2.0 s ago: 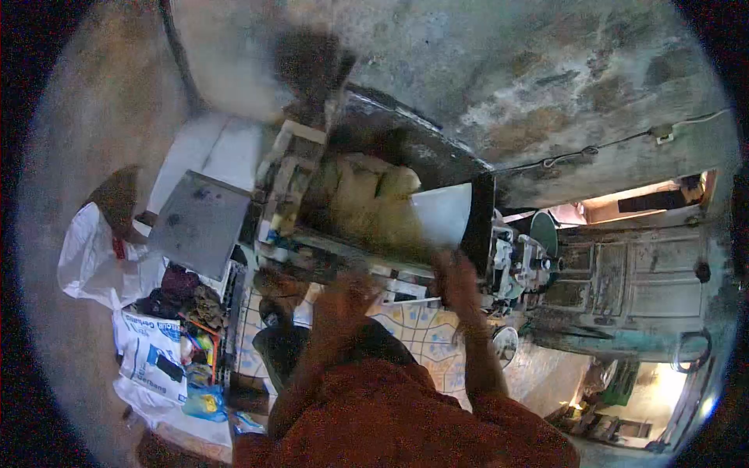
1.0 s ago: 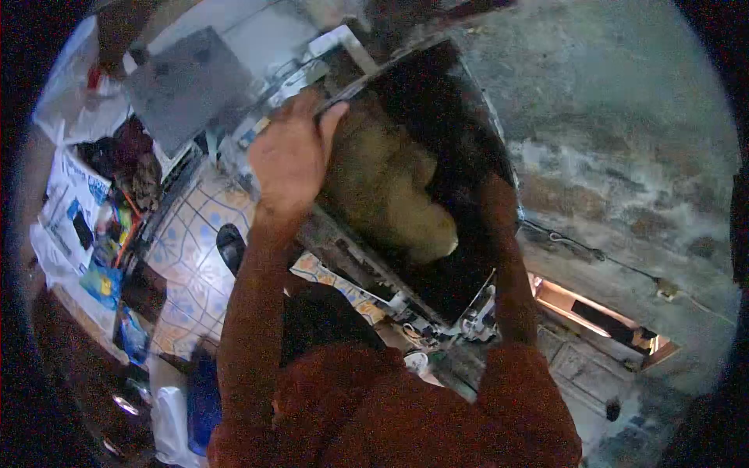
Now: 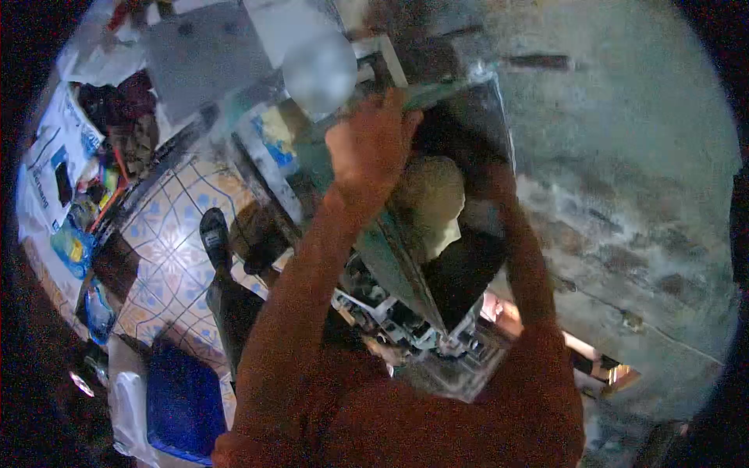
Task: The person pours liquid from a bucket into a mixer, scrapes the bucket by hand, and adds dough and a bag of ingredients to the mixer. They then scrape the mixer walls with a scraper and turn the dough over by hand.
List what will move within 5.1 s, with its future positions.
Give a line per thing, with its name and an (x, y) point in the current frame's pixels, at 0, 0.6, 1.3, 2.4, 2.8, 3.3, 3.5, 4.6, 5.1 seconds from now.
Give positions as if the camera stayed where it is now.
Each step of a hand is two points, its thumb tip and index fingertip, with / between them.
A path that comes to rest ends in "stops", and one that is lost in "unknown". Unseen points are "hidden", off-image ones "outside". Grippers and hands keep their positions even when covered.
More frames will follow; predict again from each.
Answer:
green metal mixer tub with dark interior: (431, 199) (434, 195) (443, 191) (448, 197) (437, 188) (445, 185) (451, 186) (475, 188) (490, 175)
metal scraper with red handle: (487, 157) (500, 120) (496, 156) (498, 150) (447, 118) (501, 182) hidden hidden (503, 270)
left hand: (416, 114)/(398, 93) (416, 111)/(402, 85) (426, 118)/(406, 91) (424, 116)/(402, 89) (416, 114)/(394, 85) (421, 111)/(399, 83) (424, 116)/(403, 88) (420, 115)/(400, 91) (431, 115)/(418, 97)
right hand: (491, 172)/(496, 163) (509, 138)/(511, 126) (500, 169)/(501, 168) (508, 158)/(512, 155) (448, 118)/(459, 106) (506, 187)/(510, 187) (497, 209)/(499, 210) (494, 234)/(503, 236) (514, 275)/(516, 279)

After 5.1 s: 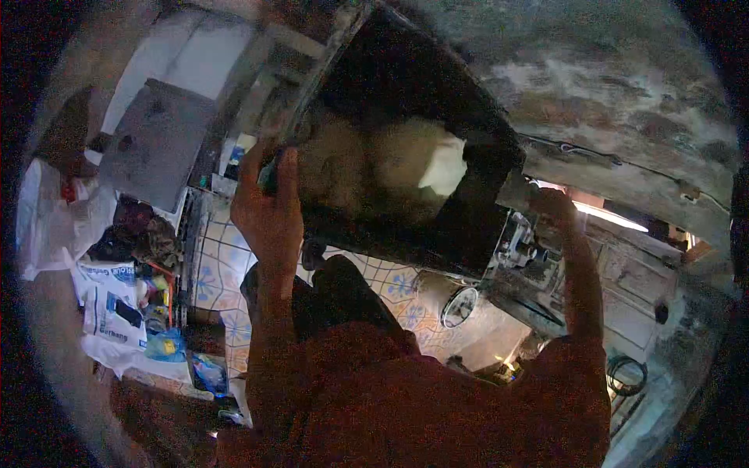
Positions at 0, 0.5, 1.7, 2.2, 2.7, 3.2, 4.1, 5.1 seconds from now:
green metal mixer tub with dark interior: (400, 152) (384, 131) (391, 151) (405, 154) (405, 150) (415, 153) stops
metal scraper with red handle: (517, 192) (502, 165) (481, 239) (486, 239) (450, 255) hidden hidden (316, 128)
left hand: (286, 150)/(267, 138) (280, 153)/(261, 141) (277, 154)/(262, 140) (277, 154)/(263, 142) (271, 155)/(255, 146) (232, 168)/(238, 134) (229, 163)/(230, 135) (251, 146)/(242, 133)
right hand: (530, 195)/(536, 195) (490, 156)/(497, 152) (489, 247)/(490, 243) (505, 259)/(509, 255) (462, 254)/(463, 251) (379, 233)/(379, 229) (457, 260)/(459, 256) (323, 166)/(327, 157)

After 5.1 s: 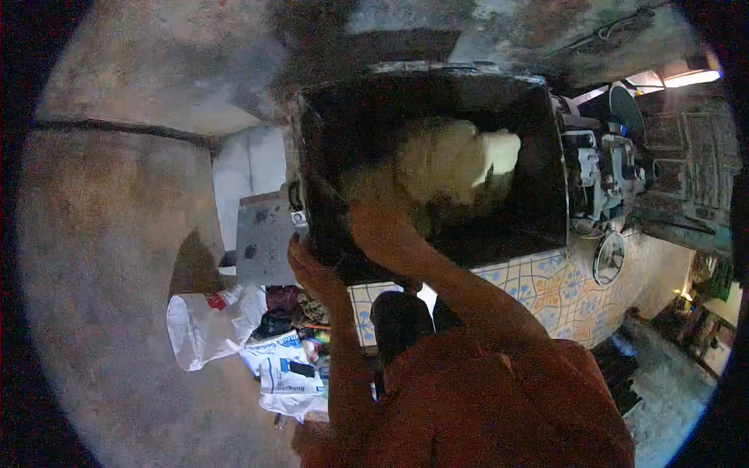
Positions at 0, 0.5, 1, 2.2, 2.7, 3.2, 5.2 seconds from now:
green metal mixer tub with dark interior: (431, 170) (421, 171) (424, 178) (429, 180) (430, 168) (425, 168) (388, 192)
metal scraper with red handle: (339, 201) (394, 119) hidden (419, 70) hidden hidden (313, 319)
left hand: (298, 243)/(297, 232) (292, 243)/(290, 235) (288, 249)/(289, 246) (293, 249)/(294, 245) (296, 245)/(297, 244) (290, 245)/(293, 242) (332, 324)/(334, 320)
right hand: (360, 223)/(361, 215) (424, 127)/(419, 117) (331, 98)/(314, 101) (441, 87)/(430, 74) (546, 145)/(545, 129) (529, 154)/(521, 132) (373, 298)/(373, 289)

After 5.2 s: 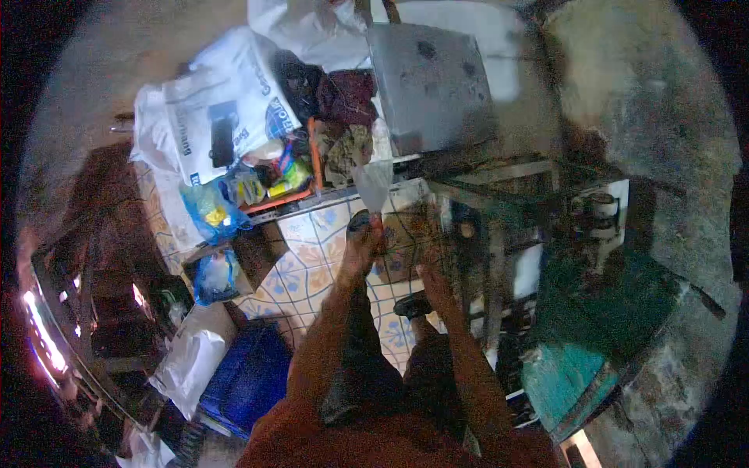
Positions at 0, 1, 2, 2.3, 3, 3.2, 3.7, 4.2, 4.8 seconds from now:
green metal mixer tub with dark interior: (597, 328) hidden (599, 352) stops
left hand: (382, 232)/(381, 229) (384, 316)/(379, 318) (639, 351)/(640, 317) (647, 337)/(644, 303) (645, 333)/(641, 307) (647, 332)/(640, 309) (650, 335)/(641, 314) stops
right hand: (420, 275)/(424, 266) (480, 270)/(485, 256) (569, 449)/(569, 439) (595, 432)/(592, 426) (586, 392)/(589, 383) (572, 375)/(591, 363) (598, 392)/(597, 390) (581, 384)/(600, 371) (587, 385)/(600, 371)

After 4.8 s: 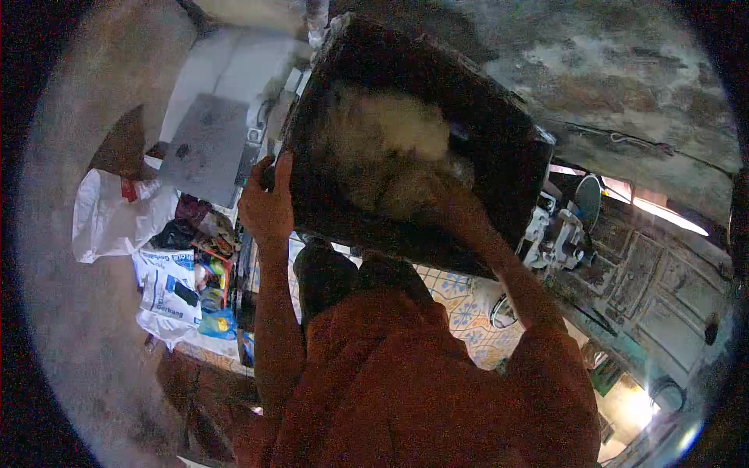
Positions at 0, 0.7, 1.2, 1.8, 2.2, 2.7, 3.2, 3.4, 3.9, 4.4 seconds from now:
large mass of pale dough: (392, 152) (389, 160) (391, 152) (383, 147) (398, 162) (389, 152) (394, 170) (395, 166) (406, 173) (406, 173)
right hand: (431, 202)/(430, 176) (467, 203)/(466, 190) (400, 174)/(386, 155) (434, 204)/(432, 184) (458, 202)/(458, 194) (420, 212)/(410, 192) (468, 195)/(470, 186) (491, 202)/(492, 201) (511, 192)/(485, 200) (497, 211)/(476, 214)

